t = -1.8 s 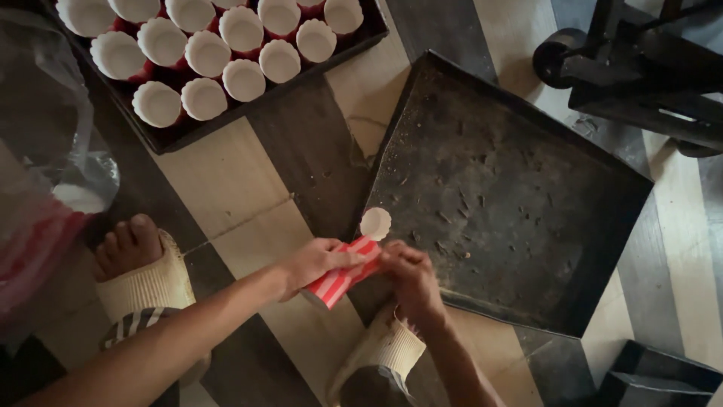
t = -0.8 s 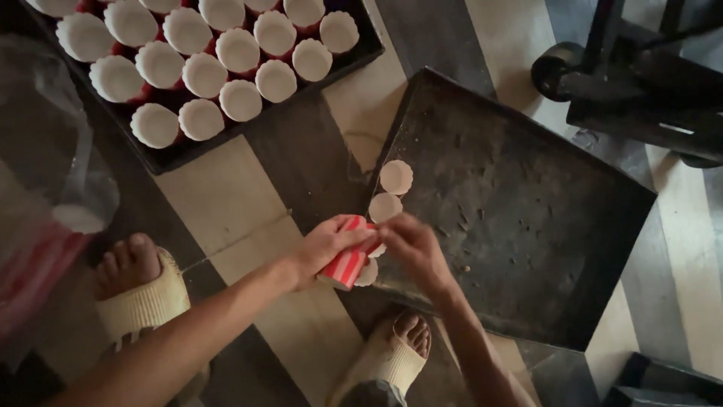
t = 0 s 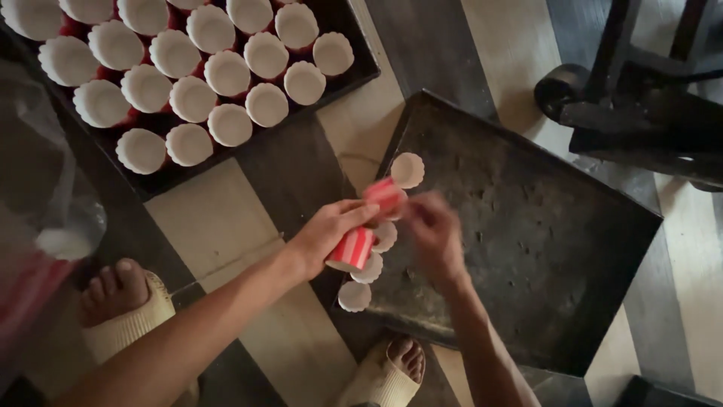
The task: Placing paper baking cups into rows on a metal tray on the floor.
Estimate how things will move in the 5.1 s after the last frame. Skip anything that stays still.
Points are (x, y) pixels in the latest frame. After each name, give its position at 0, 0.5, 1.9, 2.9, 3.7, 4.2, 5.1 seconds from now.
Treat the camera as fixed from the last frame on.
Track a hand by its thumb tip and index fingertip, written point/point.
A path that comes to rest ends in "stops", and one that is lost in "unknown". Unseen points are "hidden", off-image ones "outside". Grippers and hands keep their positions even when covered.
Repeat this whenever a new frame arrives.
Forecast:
short stack of red striped baking cups: (351, 246) (361, 259) hidden hidden hidden hidden hidden
tall stack of red striped baking cups: (27, 288) (27, 288) outside outside (152, 315) (376, 379) (397, 316)
clear plastic wrapper: (43, 181) (43, 181) outside outside outside (133, 247) (133, 247)
paper baking cup: (384, 194) (429, 111) stops
left hand: (371, 205)/(380, 215) (379, 210)/(385, 227) (3, 233)/outside (48, 278)/(71, 288) (88, 294)/(115, 250) (386, 304)/(389, 310) (402, 266)/(397, 279)
right hand: (401, 210)/(400, 207) (382, 263)/(378, 255) (302, 245)/(289, 237) (71, 188)/(67, 167) (309, 246)/(303, 238) (403, 307)/(401, 310) (446, 253)/(439, 247)

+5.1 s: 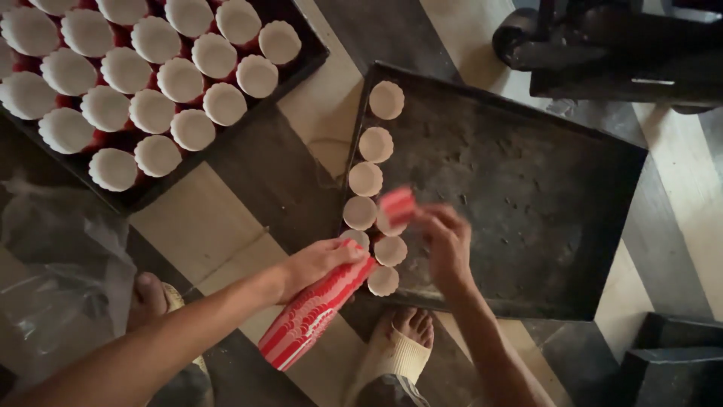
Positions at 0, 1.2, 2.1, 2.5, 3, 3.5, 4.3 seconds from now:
tall stack of red striped baking cups: (316, 308) (313, 287) (333, 267) (335, 265) (353, 367) (357, 346) (358, 333)
paper baking cup: (396, 206) (381, 178) (385, 200) stops
paper baking cup: hidden hidden (367, 200) (411, 132) stops
left hand: (364, 253)/(365, 265) (347, 219)/(362, 241) (367, 218)/(375, 230) (365, 204)/(375, 221) (395, 298)/(393, 329) (407, 302)/(403, 312) (399, 272)/(399, 287)
right hand: (414, 231)/(406, 226) (398, 197)/(398, 189) (407, 208)/(405, 213) (407, 168)/(406, 163) (412, 306)/(412, 294) (426, 303)/(421, 313) (446, 255)/(443, 248)

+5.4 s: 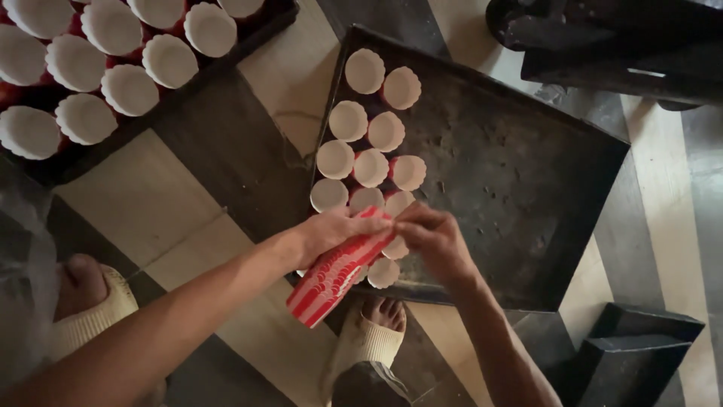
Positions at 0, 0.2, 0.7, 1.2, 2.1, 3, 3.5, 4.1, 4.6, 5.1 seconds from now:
tall stack of red striped baking cups: (339, 269) (337, 262) (353, 249) (347, 279) (343, 313) (345, 304) (358, 285) (360, 266) (355, 260) (364, 256)
paper baking cup: hidden (417, 174) (380, 143) stops
paper baking cup: hidden hidden (403, 181) (409, 100) stops
paper baking cup: hidden hidden hidden hidden (427, 262) (373, 290) stops
paper baking cup: hidden hidden hidden hidden hidden hidden hidden (424, 177) (408, 191) (408, 191)
paper baking cup: hidden hidden hidden hidden hidden hidden hidden hidden (440, 145) (400, 126)
left hand: (386, 220)/(382, 237) (381, 215)/(381, 230) (390, 200)/(397, 217) (383, 221)/(389, 241) (378, 258)/(376, 282) (388, 255)/(391, 271) (381, 238)/(384, 258) (388, 228)/(388, 251) (374, 207)/(383, 237) (391, 226)/(393, 236)
right hand: (400, 226)/(397, 228) (445, 181)/(438, 181) (425, 191)/(419, 196) (405, 220)/(400, 217) (410, 254)/(414, 250) (403, 264)/(399, 264) (407, 239)/(401, 234) (437, 190)/(436, 177) (452, 161)/(454, 153) (424, 219)/(424, 224)

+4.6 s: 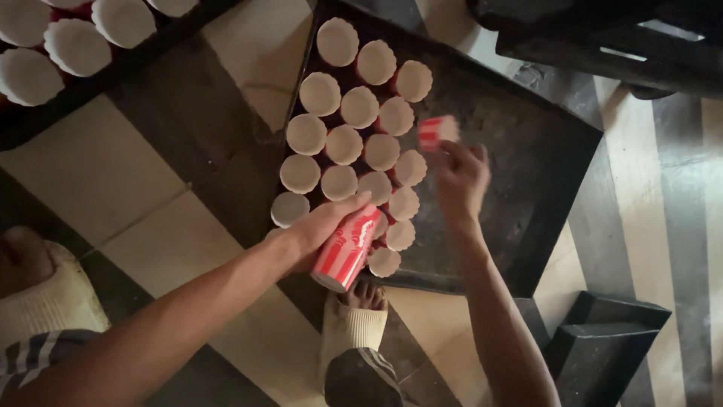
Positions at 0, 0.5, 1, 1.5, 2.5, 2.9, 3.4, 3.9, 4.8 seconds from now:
tall stack of red striped baking cups: (347, 246) (356, 242) (345, 243) (344, 235) (362, 294) (367, 300) (367, 296) (371, 296) (386, 306)
paper baking cup: (437, 132) (406, 115) stops
paper baking cup: hidden (387, 203) (434, 149) (456, 114) (425, 79) stops
paper baking cup: hidden hidden hidden hidden hidden (397, 274) (421, 244) stops
left hand: (367, 194)/(375, 225) (384, 212)/(385, 223) (377, 208)/(376, 223) (371, 202)/(377, 207) (381, 261)/(383, 282) (392, 281)/(391, 288) (387, 274)/(392, 280) (394, 272)/(395, 283) (411, 288)/(407, 298)
right hand: (441, 152)/(443, 144) (414, 207)/(414, 212) (452, 158)/(445, 159) (465, 129)/(461, 126) (401, 259)/(399, 250) (414, 285)/(411, 289) (415, 279)/(409, 269) (436, 279)/(432, 267) (432, 296)/(421, 291)

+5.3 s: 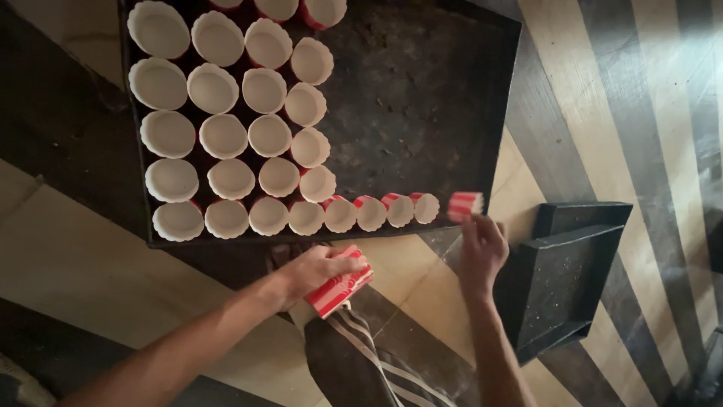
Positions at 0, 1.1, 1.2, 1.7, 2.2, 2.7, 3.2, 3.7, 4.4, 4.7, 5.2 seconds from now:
tall stack of red striped baking cups: (339, 283) (340, 283) (339, 279) (336, 278) (324, 272) (329, 261) (328, 261) (342, 258) stops
paper baking cup: (464, 206) (442, 211) stops
paper baking cup: hidden (380, 256) (421, 225) (469, 210) stops
paper baking cup: hidden hidden hidden hidden (363, 190) (346, 186) stops
paper baking cup: hidden hidden hidden hidden hidden hidden hidden (360, 241) (410, 181) stops
left hand: (362, 265)/(364, 276) (371, 269)/(369, 266) (361, 265)/(364, 266) (353, 261)/(355, 268) (339, 248)/(342, 235) (346, 250)/(347, 248) (344, 246)/(349, 248) (353, 244)/(350, 245) (362, 254)/(358, 244) (357, 255)/(356, 255) (360, 255)/(357, 249)
right hand: (462, 222)/(458, 221) (408, 262)/(408, 265) (446, 232)/(437, 238) (409, 256)/(402, 247) (369, 224)/(364, 211) (366, 249)/(364, 253) (381, 210)/(381, 201) (385, 245)/(380, 247) (375, 263)/(373, 268) (378, 257)/(373, 254) (412, 239)/(406, 247)

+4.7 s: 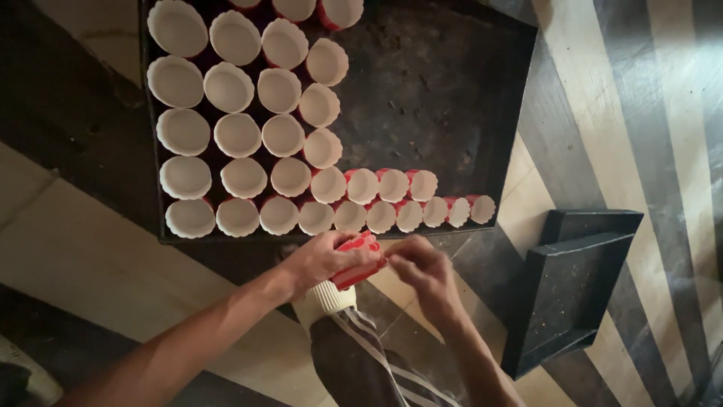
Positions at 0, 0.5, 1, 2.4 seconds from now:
tall stack of red striped baking cups: (357, 260) (359, 259) (370, 255) (331, 226)
paper baking cup: hidden (398, 236) (448, 185) (448, 185)
left hand: (374, 254)/(371, 256) (375, 255)/(371, 250) (378, 250)/(375, 253) (342, 217)/(340, 204)
right hand: (392, 258)/(387, 255) (426, 241)/(419, 249) (412, 247)/(407, 244) (357, 228)/(354, 229)

